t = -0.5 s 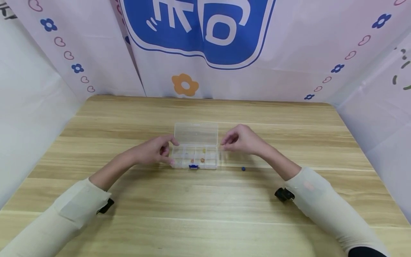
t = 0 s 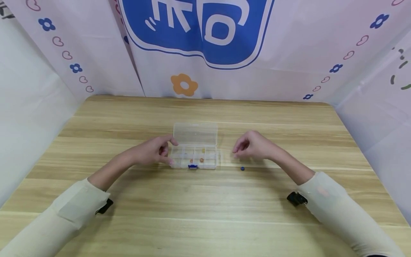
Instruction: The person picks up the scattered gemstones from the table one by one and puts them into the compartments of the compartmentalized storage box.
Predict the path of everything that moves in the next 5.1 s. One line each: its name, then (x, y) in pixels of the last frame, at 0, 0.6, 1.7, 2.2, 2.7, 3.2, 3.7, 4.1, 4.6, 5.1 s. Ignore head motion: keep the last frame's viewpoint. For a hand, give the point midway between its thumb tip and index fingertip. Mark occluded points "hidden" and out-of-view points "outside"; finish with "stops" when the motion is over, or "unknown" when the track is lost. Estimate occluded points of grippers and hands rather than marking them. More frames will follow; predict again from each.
small blue gemstone: (243, 168) (243, 168) (242, 170) (239, 163) (236, 158) (233, 157) (230, 154) (226, 153) (220, 154) (215, 155)
right hand: (229, 155) (235, 165) (237, 168) (236, 163) (232, 159) (228, 157) (226, 154) (221, 154) (216, 155) (211, 155)

